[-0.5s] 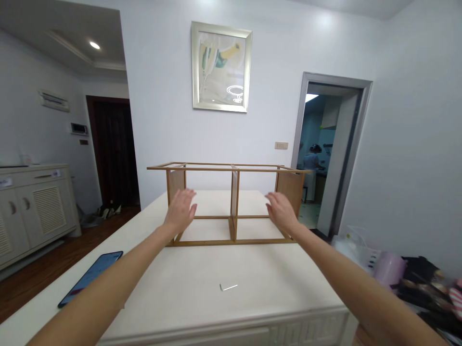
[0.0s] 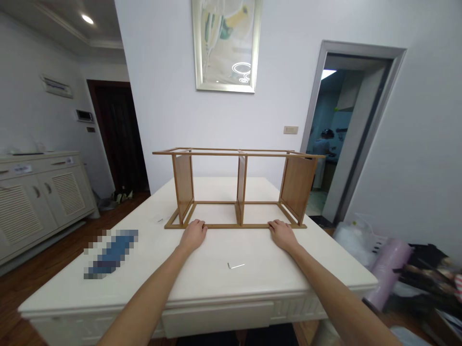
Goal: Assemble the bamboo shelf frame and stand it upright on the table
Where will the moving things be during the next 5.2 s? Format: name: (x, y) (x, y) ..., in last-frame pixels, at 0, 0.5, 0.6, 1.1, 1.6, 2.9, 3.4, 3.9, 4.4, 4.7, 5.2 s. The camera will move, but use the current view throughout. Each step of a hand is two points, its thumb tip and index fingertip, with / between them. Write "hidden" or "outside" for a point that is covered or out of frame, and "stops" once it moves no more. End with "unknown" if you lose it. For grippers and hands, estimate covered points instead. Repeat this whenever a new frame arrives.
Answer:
three-tier bamboo shelf: (240, 187) (242, 186) (242, 185) (242, 180) (243, 180) (240, 191) (241, 195) (241, 196) (242, 192) (245, 177) (245, 179)
left hand: (206, 225)/(206, 224) (206, 223)/(205, 224) (206, 222)/(206, 223) (203, 221)/(201, 220) (203, 208)/(199, 210) (204, 184)/(200, 189) (203, 183)/(200, 189) (207, 230)/(209, 225) (202, 224)/(202, 223) (203, 194)/(200, 195) (204, 165)/(199, 168)
right hand: (271, 225)/(269, 223) (275, 225)/(272, 223) (277, 224)/(273, 221) (284, 220)/(280, 216) (288, 209)/(283, 205) (277, 188)/(280, 190) (276, 187)/(280, 190) (273, 231)/(269, 227) (285, 222)/(282, 223) (294, 192)/(290, 193) (285, 166)/(290, 167)

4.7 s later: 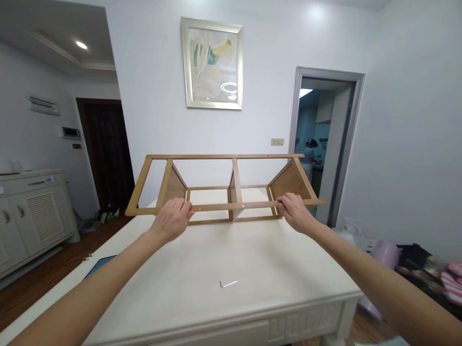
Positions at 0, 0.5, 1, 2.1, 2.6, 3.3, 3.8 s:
three-tier bamboo shelf: (234, 190) (234, 193) (235, 198) stops
left hand: (192, 210)/(188, 211) (192, 181)/(188, 184) (194, 172)/(191, 174) (231, 211)/(226, 211) (240, 235)/(235, 233) (219, 244)/(212, 246) (218, 236)/(217, 239)
right hand: (280, 203)/(277, 204) (270, 178)/(275, 179) (268, 172)/(273, 171) (306, 195)/(317, 191) (302, 206)/(303, 210) (248, 176)/(251, 168) (249, 168)/(256, 167)

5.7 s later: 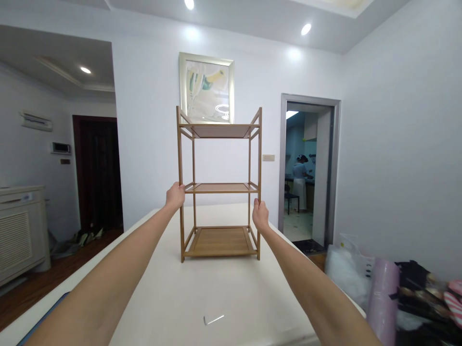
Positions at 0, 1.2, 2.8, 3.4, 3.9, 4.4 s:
three-tier bamboo shelf: (220, 188) (208, 188) stops
right hand: (257, 198)/(253, 204) (242, 213)/(245, 213) (201, 236)/(202, 236) (243, 218)/(250, 212) (248, 227)/(253, 220) (238, 241)/(238, 240)

